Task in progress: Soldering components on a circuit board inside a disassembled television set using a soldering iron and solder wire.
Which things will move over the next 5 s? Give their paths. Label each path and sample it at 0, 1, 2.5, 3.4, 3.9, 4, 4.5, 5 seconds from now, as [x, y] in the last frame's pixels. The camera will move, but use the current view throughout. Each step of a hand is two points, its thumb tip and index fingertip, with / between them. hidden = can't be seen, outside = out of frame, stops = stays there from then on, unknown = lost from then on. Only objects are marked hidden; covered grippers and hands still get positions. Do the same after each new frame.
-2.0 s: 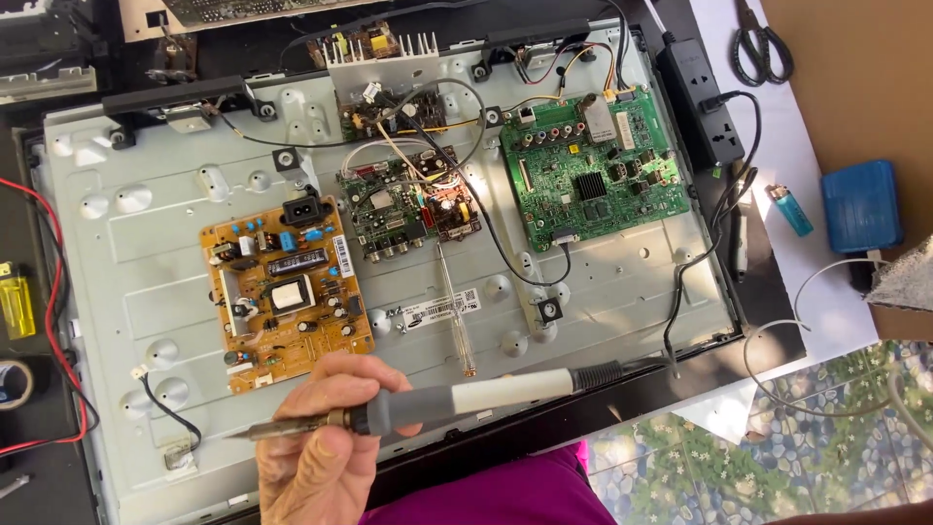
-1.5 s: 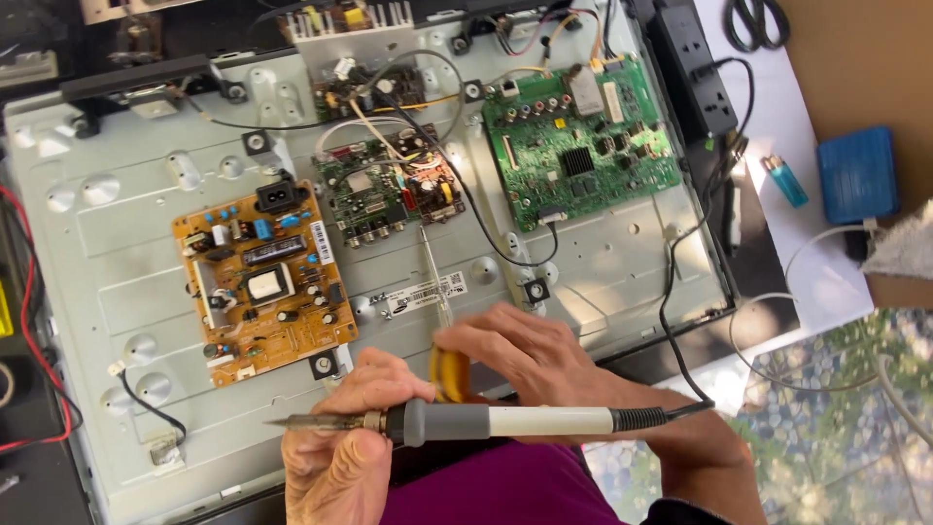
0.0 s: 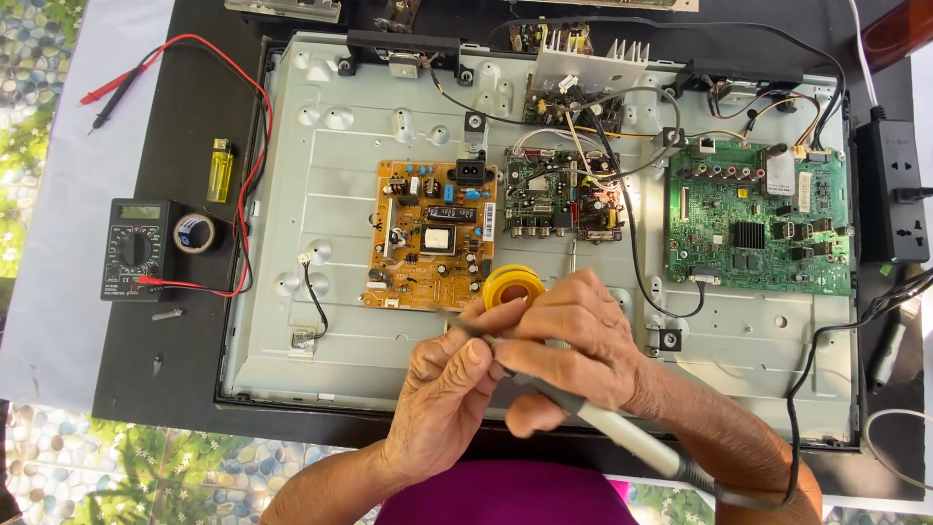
grey and white soldering iron: [583, 410] [540, 382] [564, 377] [595, 362] [757, 367] [743, 351] [619, 296] [537, 290]
yellow solder wire spool: [513, 290] [483, 277] [470, 328] [440, 323] [368, 303] [363, 302] [333, 267] [302, 232]
left hand: [478, 349]/[501, 354] [419, 329]/[486, 279] [461, 349]/[463, 311] [436, 321]/[437, 304] [360, 300]/[357, 285] [355, 296]/[352, 283] [330, 261]/[326, 249] [283, 214]/[298, 204]
right hand: [521, 433]/[503, 348] [497, 306]/[480, 318] [500, 327]/[503, 302] [553, 307]/[544, 300] [717, 394]/[735, 242] [701, 362]/[711, 245] [523, 297]/[539, 248] [464, 285]/[466, 251]

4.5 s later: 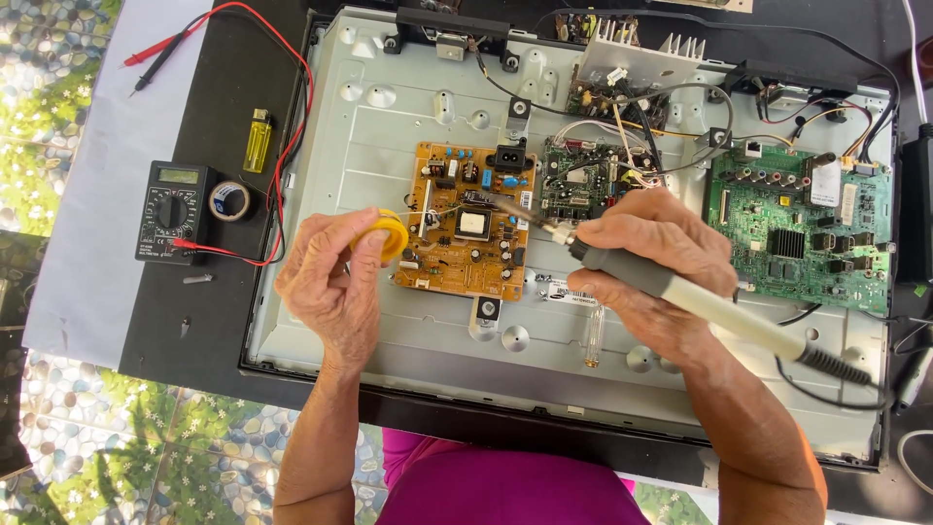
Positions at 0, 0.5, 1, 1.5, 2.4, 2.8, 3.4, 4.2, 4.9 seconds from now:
grey and white soldering iron: [669, 287] [583, 275] [580, 257] [553, 274] [557, 275] [560, 275] [561, 276] [558, 275] [549, 271]
yellow solder wire spool: [380, 236] [352, 199] [316, 213] [310, 230] [319, 234] [326, 232] [331, 232] [326, 230] [323, 230]
left hand: [377, 230]/[375, 218] [336, 179]/[350, 171] [295, 189]/[307, 181] [292, 201]/[302, 198] [311, 211]/[322, 211] [320, 208]/[330, 208] [327, 206]/[334, 207] [319, 207]/[327, 205] [318, 205]/[328, 203]
right hand: [569, 281]/[591, 233] [509, 265]/[515, 230] [520, 251]/[522, 219] [497, 265]/[501, 235] [498, 264]/[503, 239] [499, 266]/[507, 239] [499, 265]/[512, 241] [500, 264]/[505, 241] [494, 262]/[498, 241]

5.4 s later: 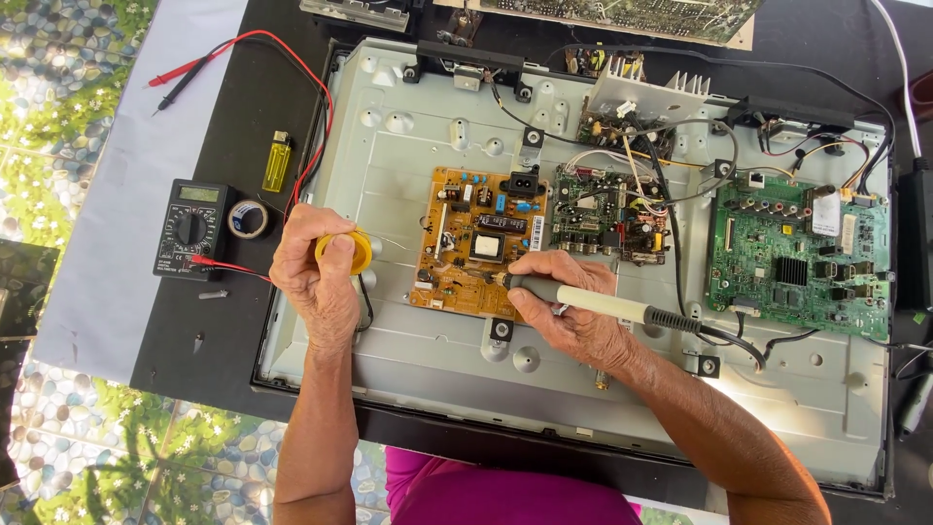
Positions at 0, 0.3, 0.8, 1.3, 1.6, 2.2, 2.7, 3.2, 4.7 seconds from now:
grey and white soldering iron: [561, 293] [560, 294] [561, 289] [563, 277] [565, 273] [566, 272] [565, 271] [567, 268] [573, 270]
left hand: [341, 229]/[350, 227] [342, 229]/[350, 227] [344, 230]/[352, 228] [343, 231]/[352, 229] [340, 230]/[348, 228] [339, 231]/[349, 231] [344, 231]/[350, 232] [341, 232]/[348, 232] [339, 239]/[337, 243]
right hand: [510, 282]/[513, 263] [508, 282]/[511, 263] [510, 280]/[513, 258] [503, 273]/[518, 256] [503, 275]/[521, 248] [504, 279]/[524, 252] [500, 272]/[520, 258] [496, 272]/[517, 249] [535, 272]/[538, 257]

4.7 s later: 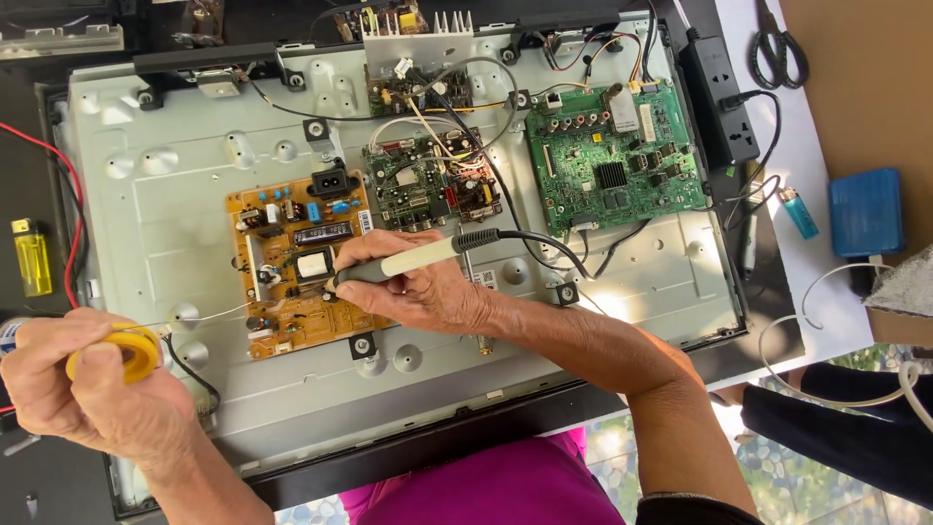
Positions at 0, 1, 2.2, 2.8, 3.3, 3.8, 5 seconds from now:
yellow solder wire spool: [120, 354] [113, 357] [94, 372] stops
left hand: [93, 345]/[97, 349] [89, 351]/[97, 341] [73, 351]/[94, 345] stops
right hand: [342, 287]/[342, 269] [338, 288]/[340, 265] [298, 293]/[325, 265] [321, 291]/[323, 271] [319, 290]/[322, 270] [313, 291]/[326, 269] [314, 295]/[334, 259]

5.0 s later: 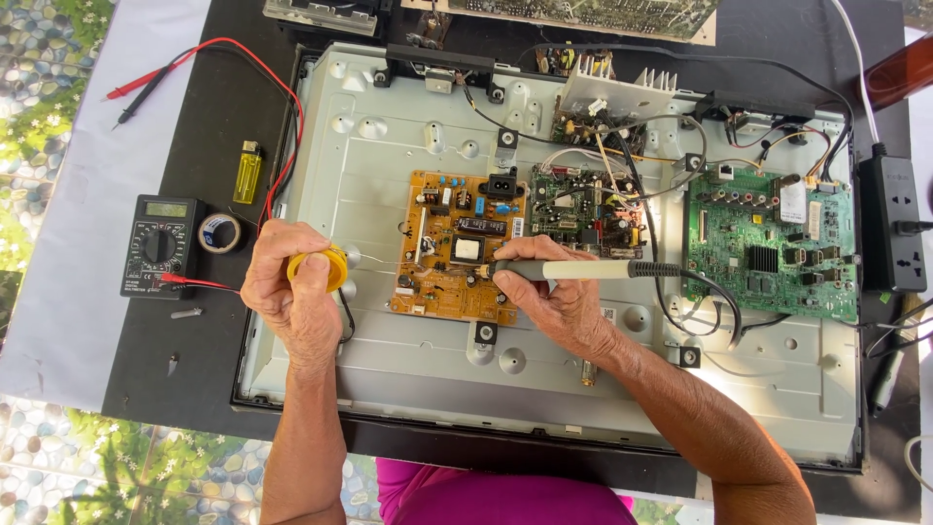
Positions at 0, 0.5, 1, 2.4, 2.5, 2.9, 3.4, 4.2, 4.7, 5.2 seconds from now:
yellow solder wire spool: [319, 270] [320, 267] [323, 264] [315, 269] [314, 270] [310, 281] [317, 295] [332, 296] [344, 295] [348, 295]
left hand: [318, 251]/[325, 249] [317, 247]/[327, 242] [332, 240]/[328, 239] [328, 245]/[330, 250] [326, 247]/[328, 251] [321, 260]/[322, 260] [330, 269]/[334, 272] [346, 277]/[350, 277] [358, 276]/[362, 276] [364, 276]/[369, 276]

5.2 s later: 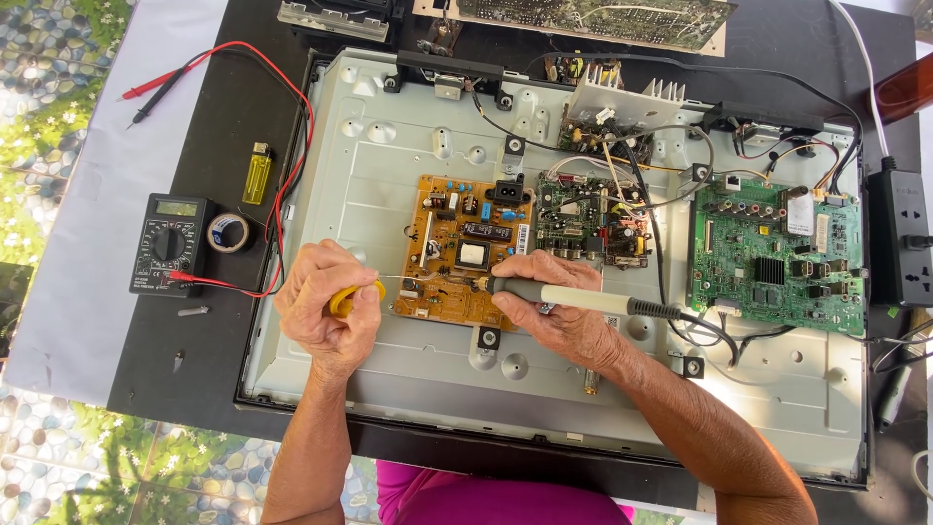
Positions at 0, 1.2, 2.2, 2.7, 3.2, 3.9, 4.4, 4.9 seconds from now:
left hand: [369, 279]/[373, 279] [362, 268]/[368, 267] [371, 258]/[365, 259] [389, 252]/[368, 269] [386, 247]/[369, 269] [369, 250]/[355, 274] [374, 252]/[358, 273] [379, 253]/[363, 274]

